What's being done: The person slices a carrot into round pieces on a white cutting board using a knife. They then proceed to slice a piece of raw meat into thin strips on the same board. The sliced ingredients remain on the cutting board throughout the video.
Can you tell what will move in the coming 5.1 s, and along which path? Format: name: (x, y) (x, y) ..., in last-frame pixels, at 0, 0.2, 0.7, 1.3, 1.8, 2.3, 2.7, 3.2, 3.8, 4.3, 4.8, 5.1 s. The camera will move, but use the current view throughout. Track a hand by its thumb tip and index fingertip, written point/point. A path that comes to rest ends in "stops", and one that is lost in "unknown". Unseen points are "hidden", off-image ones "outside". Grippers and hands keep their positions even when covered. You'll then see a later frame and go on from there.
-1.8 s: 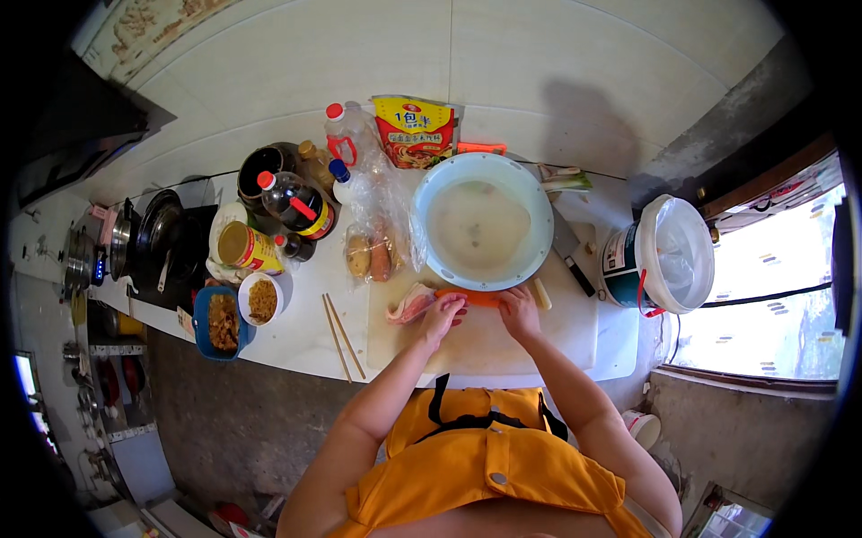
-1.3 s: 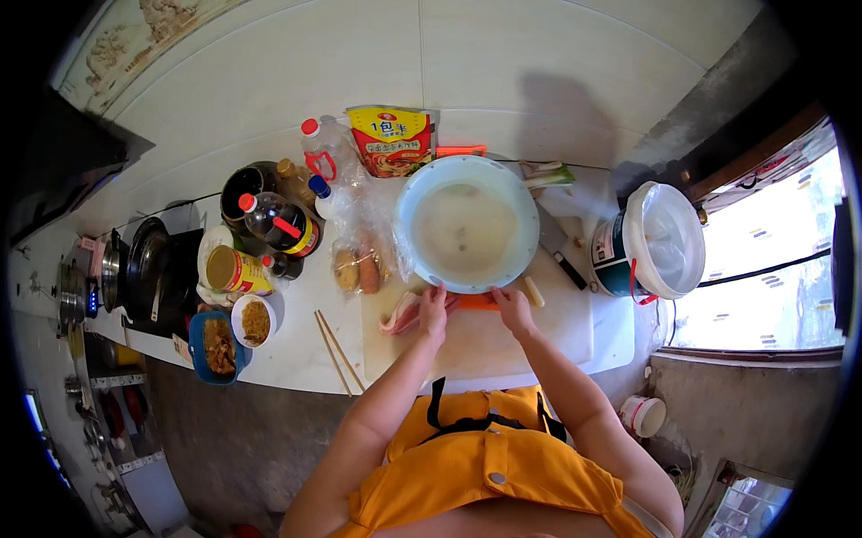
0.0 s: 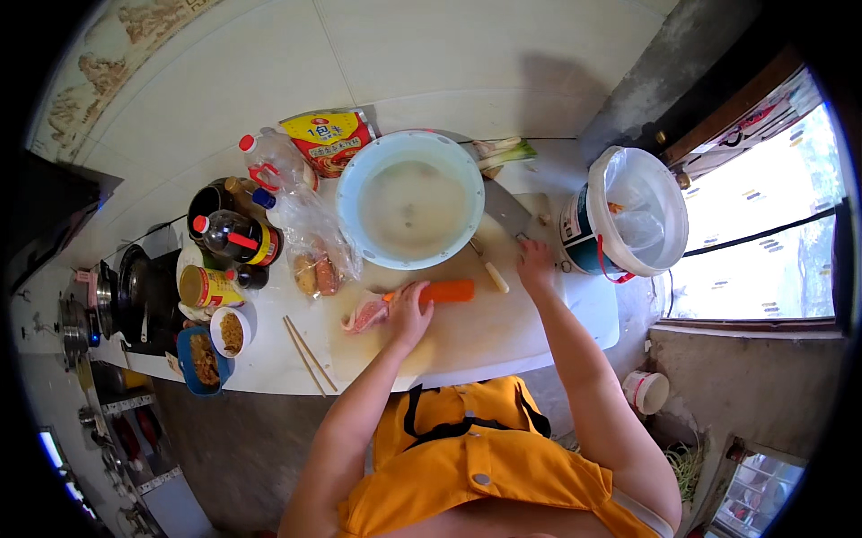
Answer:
peeled carrot: (432, 292) (433, 294) (459, 294) (469, 295) (467, 296) (474, 304) (472, 304) (472, 305) (467, 306) (453, 306) hidden hidden
black-handled cleaver: (512, 219) (512, 219) (516, 219) (541, 248) (519, 283) (528, 290) (531, 285) (523, 273) (519, 277) (547, 276) (557, 280) (570, 283)
cream-handled peeler: (493, 273) (483, 263) (507, 241) stops
small carrot end piece: hidden hidden hidden hidden hidden hidden hidden hidden (510, 282) (510, 282) (500, 269) (568, 241)
left hand: (431, 303)/(423, 280) (442, 308)/(438, 282) (467, 305)/(456, 282) (479, 300)/(467, 277) (484, 300)/(473, 273) (493, 301)/(481, 279) (492, 301)/(481, 278) (492, 305)/(481, 282) (486, 305)/(479, 282) (506, 294)/(499, 269) (501, 274)/(497, 265) (565, 248)/(566, 232)
right hand: (517, 259)/(519, 248) (487, 275)/(490, 262) (517, 244)/(525, 232) (532, 287)/(541, 278) (516, 325)/(520, 307) (528, 322)/(525, 318) (530, 323)/(527, 322) (526, 311)/(523, 316) (515, 306)/(512, 306) (535, 318)/(540, 307) (542, 319)/(548, 308) (543, 311)/(549, 297)

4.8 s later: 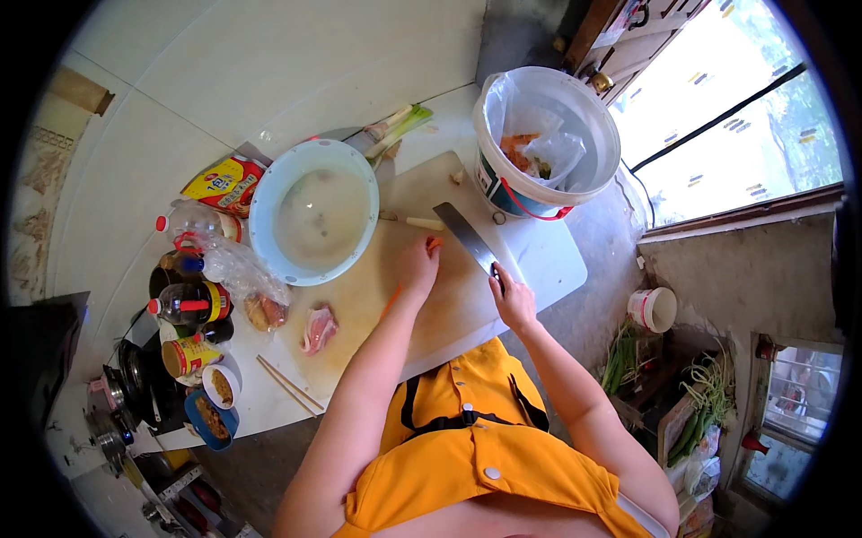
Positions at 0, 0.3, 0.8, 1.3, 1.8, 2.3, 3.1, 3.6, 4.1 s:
black-handled cleaver: (471, 242) (472, 242) (448, 209) (461, 249) (453, 239) (447, 268) (439, 266) (442, 268) (447, 268)
small carrot end piece: (432, 243) (469, 198) hidden hidden hidden hidden hidden hidden hidden
left hand: (437, 247)/(431, 240) (471, 205)/(467, 188) (511, 144)/(515, 131) (422, 274)/(409, 256) (420, 290)/(410, 267) (446, 280)/(440, 269) stops
right hand: (491, 280)/(497, 266) (486, 273)/(490, 256) (485, 259)/(484, 245) (487, 283)/(488, 268) (478, 267)/(482, 254) (486, 278)/(490, 278) (471, 269)/(472, 269) (480, 278)/(487, 279) (483, 276)/(488, 278)

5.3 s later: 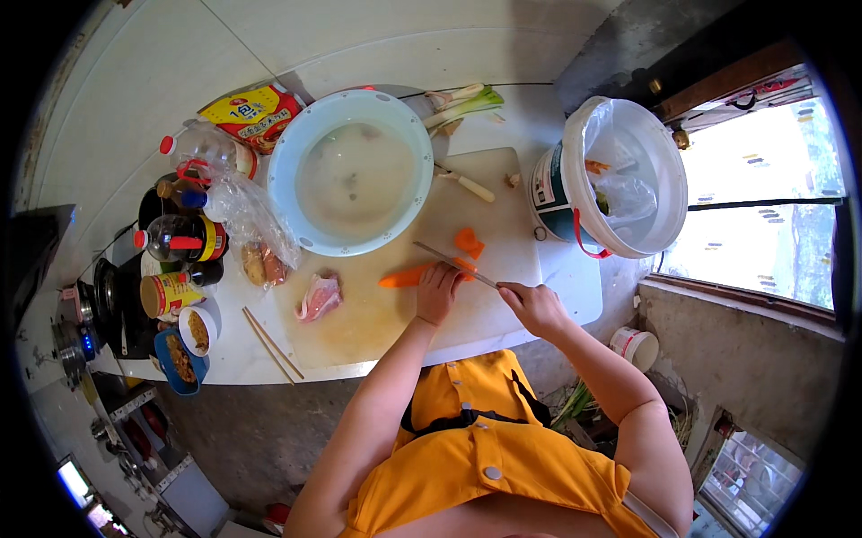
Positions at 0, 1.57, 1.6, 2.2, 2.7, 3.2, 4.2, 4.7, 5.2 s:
right hand: (503, 292)/(504, 291) (486, 277)/(492, 283) (485, 277)/(492, 282) (482, 273)/(484, 272) (504, 295)/(507, 297) (497, 288)/(502, 291) (483, 280)/(484, 278) (500, 297)/(503, 300) (489, 289)/(494, 293)

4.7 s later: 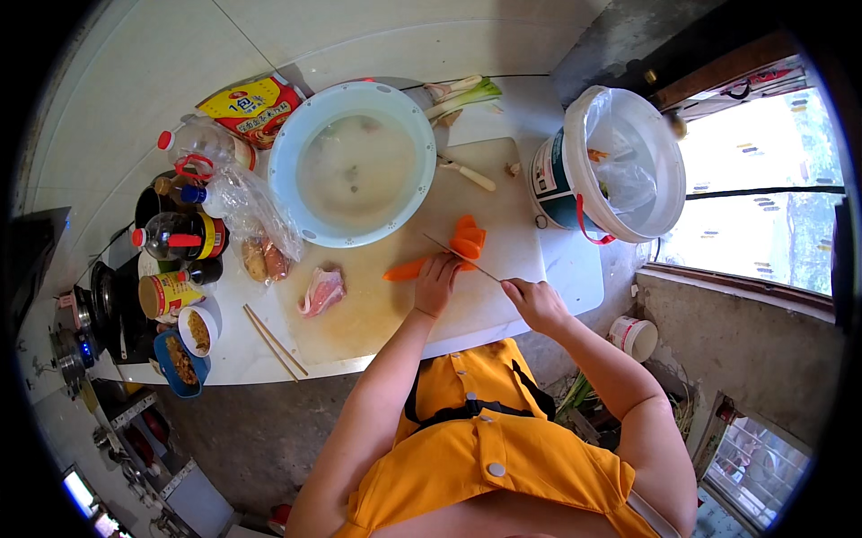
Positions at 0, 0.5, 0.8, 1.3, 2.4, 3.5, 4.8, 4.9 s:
black-handled cleaver: (469, 261) (460, 257) (449, 253) (452, 252) (457, 261) (451, 258) stops
left hand: (459, 267)/(457, 260) (458, 268)/(458, 261) (457, 272)/(458, 264) (448, 276)/(453, 263) (450, 272)/(452, 263) (442, 275)/(447, 264) stops
right hand: (504, 285)/(507, 288) (493, 277)/(498, 282) (478, 274)/(484, 274) (479, 269)/(485, 270) (491, 283)/(499, 295) (484, 281)/(492, 292) (478, 282)/(485, 290) (471, 281)/(478, 289)

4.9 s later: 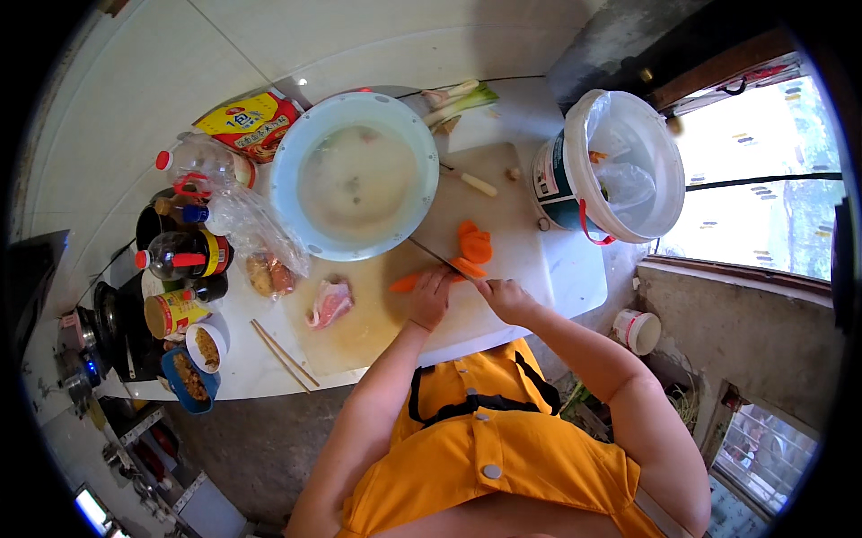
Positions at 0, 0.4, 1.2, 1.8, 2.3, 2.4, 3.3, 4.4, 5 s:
black-handled cleaver: (448, 264) (443, 264) (462, 277) (447, 266) (443, 263) (441, 263) (455, 277) (447, 273) (458, 282)
right hand: (476, 286)/(483, 292) (473, 283)/(480, 290) (494, 304)/(504, 313) (476, 286)/(483, 296) (469, 284)/(475, 291) (469, 284)/(475, 292) (486, 298)/(497, 311) (479, 295)/(492, 312) (490, 304)/(502, 318)

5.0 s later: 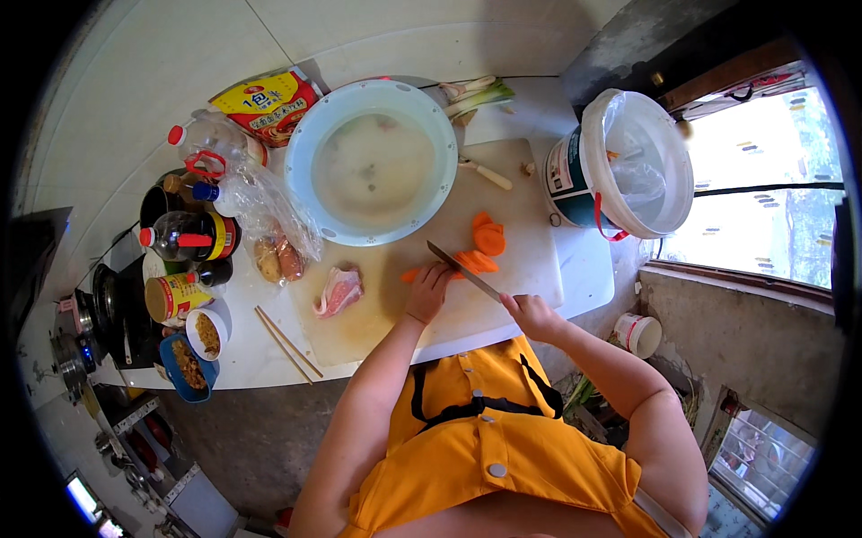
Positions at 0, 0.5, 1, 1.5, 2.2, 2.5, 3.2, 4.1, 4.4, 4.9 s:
peeled carrot: (430, 274) (431, 275) (428, 277) (430, 276) (456, 266) (455, 266) (454, 265) (456, 266) (454, 253) (455, 246)
black-handled cleaver: (470, 274) (464, 270) (447, 260) (453, 260) (473, 242) (469, 243) (487, 260) (462, 243) (470, 232) (493, 247)
left hand: (449, 278)/(451, 272) (448, 279)/(452, 271) (446, 285)/(449, 276) (436, 283)/(442, 269) (467, 271)/(469, 260) (467, 273)/(470, 261) (467, 271)/(473, 259) (464, 273)/(471, 261) (466, 257)/(472, 243) (467, 253)/(472, 242)
right hand: (502, 297)/(512, 313) (494, 291)/(503, 306) (470, 281)/(475, 291) (475, 291)/(487, 283) (503, 277)/(502, 264) (501, 263)/(501, 262) (522, 281)/(523, 281) (490, 261)/(492, 262) (501, 247)/(505, 254) (524, 265)/(527, 274)

